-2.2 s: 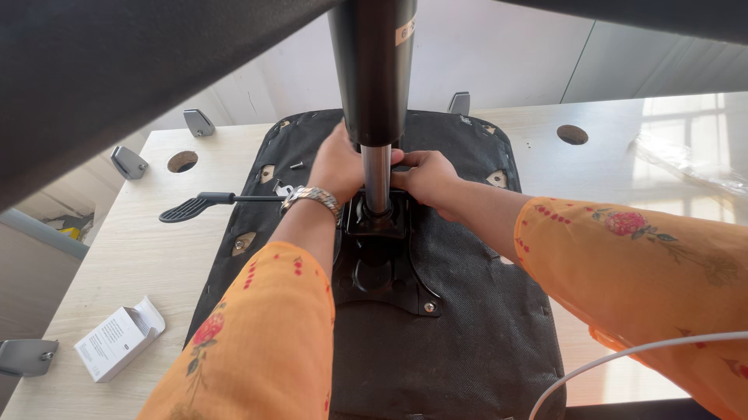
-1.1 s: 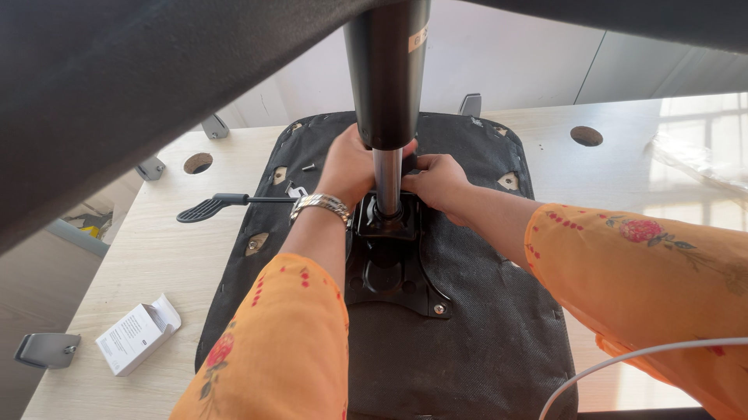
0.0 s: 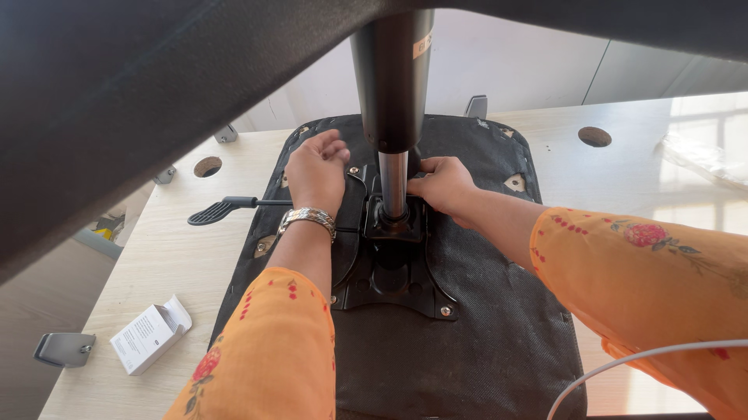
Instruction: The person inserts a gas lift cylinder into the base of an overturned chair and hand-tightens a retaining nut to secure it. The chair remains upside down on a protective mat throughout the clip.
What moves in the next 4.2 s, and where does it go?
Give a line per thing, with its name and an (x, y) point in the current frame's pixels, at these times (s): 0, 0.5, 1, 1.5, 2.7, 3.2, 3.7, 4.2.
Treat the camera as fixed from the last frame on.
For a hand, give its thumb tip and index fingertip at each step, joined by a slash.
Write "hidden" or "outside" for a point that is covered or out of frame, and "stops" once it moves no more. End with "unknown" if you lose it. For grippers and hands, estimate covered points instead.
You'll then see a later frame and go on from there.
left hand: (345, 151)/(336, 131) (406, 154)/(393, 136) (414, 150)/(401, 138) (405, 154)/(395, 141) (410, 152)/(395, 144) (408, 147)/(391, 127) (422, 147)/(374, 127) (405, 160)/(400, 155)

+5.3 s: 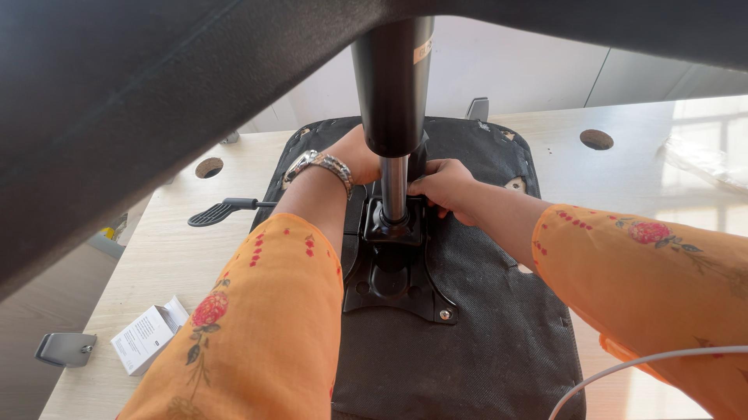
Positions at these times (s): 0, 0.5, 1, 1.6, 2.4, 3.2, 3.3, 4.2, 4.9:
left hand: (408, 159)/(402, 160) (404, 161)/(395, 162) (416, 162)/(403, 163) (420, 161)/(404, 134) (422, 172)/(405, 163) (416, 160)/(411, 139) (418, 180)/(396, 135) (401, 187)/(384, 162) (406, 187)/(392, 170)
right hand: (406, 189)/(407, 188) (403, 189)/(407, 185) (403, 189)/(409, 185) (403, 189)/(409, 184) (405, 190)/(409, 189) (416, 143)/(408, 121) (417, 151)/(412, 141) (405, 171)/(403, 147) (407, 165)/(411, 147)

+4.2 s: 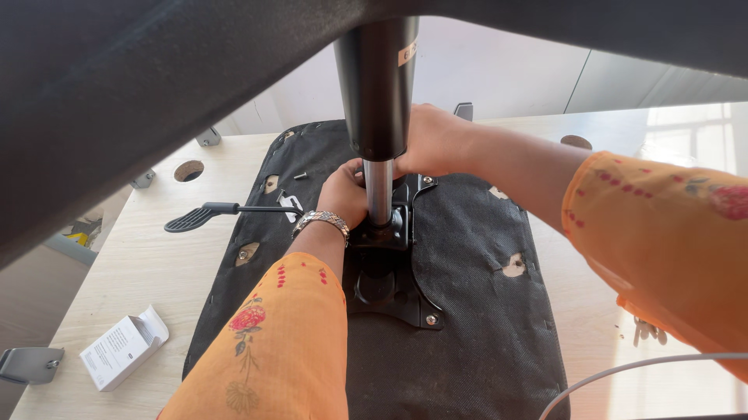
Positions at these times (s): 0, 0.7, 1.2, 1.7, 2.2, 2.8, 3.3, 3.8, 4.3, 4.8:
left hand: (385, 192)/(369, 166) (391, 192)/(377, 175) (390, 191)/(385, 173) (387, 197)/(380, 175) (384, 199)/(375, 177) (387, 196)/(381, 173) (383, 200)/(382, 170) (395, 195)/(385, 168) (393, 192)/(389, 174) (393, 198)/(382, 176)
right hand: (389, 175)/(387, 151) (392, 170)/(395, 151) (386, 162)/(390, 153) (368, 167)/(387, 155) (384, 183)/(379, 149) (391, 177)/(387, 158) (369, 161)/(388, 161) (382, 170)/(389, 155) (372, 181)/(376, 160) (362, 168)/(399, 158)

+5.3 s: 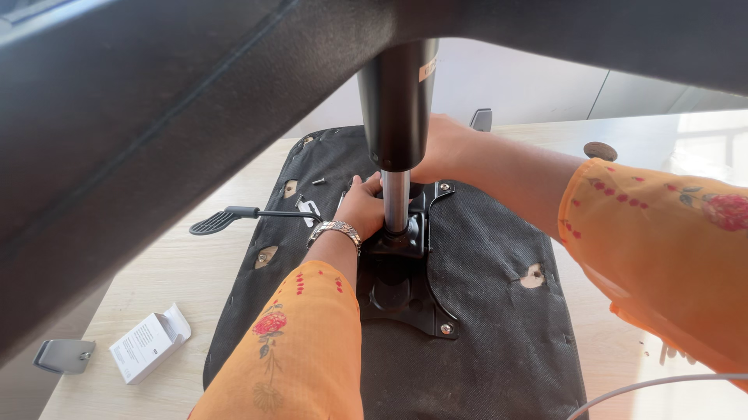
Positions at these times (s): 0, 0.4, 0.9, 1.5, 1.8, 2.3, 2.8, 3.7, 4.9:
right hand: (387, 174)/(399, 169) (377, 177)/(394, 166) (385, 195)/(377, 187) (398, 202)/(391, 176) (374, 187)/(400, 172) (383, 188)/(392, 177) (376, 174)/(397, 168) (377, 196)/(396, 189) (389, 180)/(408, 153)

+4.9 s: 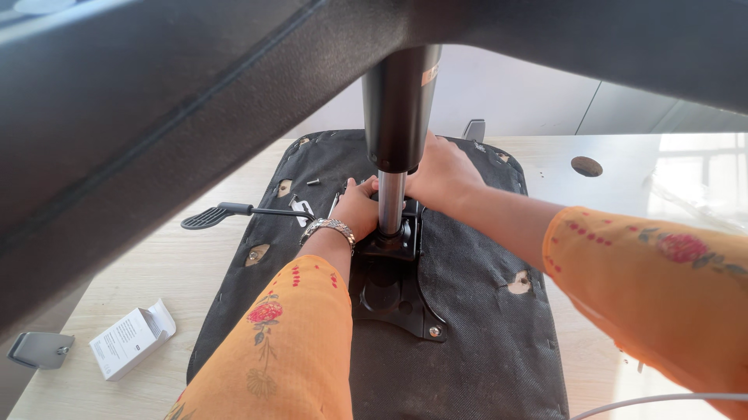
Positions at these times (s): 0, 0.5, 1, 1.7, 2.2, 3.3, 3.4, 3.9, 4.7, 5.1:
black plastic tension knob: (407, 187) (408, 188) (413, 170) (411, 175) stops
left hand: (401, 208)/(389, 181) (407, 207)/(387, 176) (403, 206)/(384, 176) (403, 208)/(393, 177) (405, 202)/(398, 181) (391, 195)/(397, 180) (392, 194)/(397, 178) (394, 183)/(400, 181) (401, 210)/(387, 193) (402, 208)/(390, 180)
right hand: (385, 183)/(404, 158) (384, 188)/(393, 173) (407, 190)/(395, 173) (406, 198)/(398, 179) (386, 193)/(402, 172) (397, 205)/(405, 163) (398, 205)/(396, 172) (383, 180)/(407, 165) (373, 181)/(417, 175) (410, 197)/(401, 173)

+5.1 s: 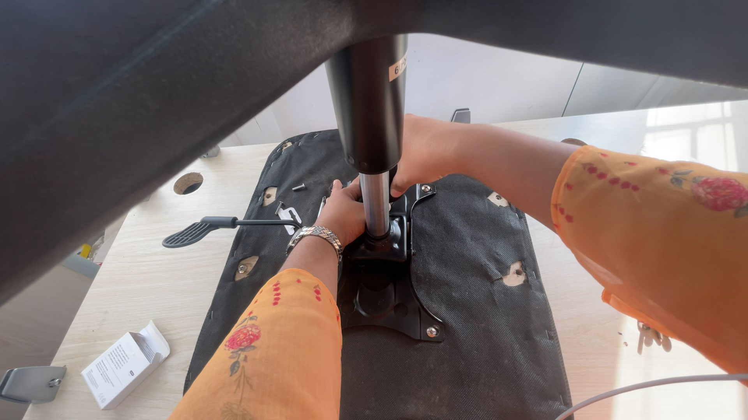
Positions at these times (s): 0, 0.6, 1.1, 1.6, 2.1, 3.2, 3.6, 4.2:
left hand: (389, 206)/(375, 178) (388, 210)/(374, 174) (394, 210)/(372, 173) (388, 208)/(379, 186) (355, 185)/(366, 168) (372, 209)/(343, 178) (370, 209)/(352, 176) (373, 206)/(367, 177)
right hand: (395, 196)/(384, 172) (384, 198)/(387, 175) (386, 197)/(388, 173) (376, 197)/(392, 165) (359, 193)/(395, 151) (397, 178)/(360, 160) (386, 179)/(392, 168) (396, 192)/(384, 165)

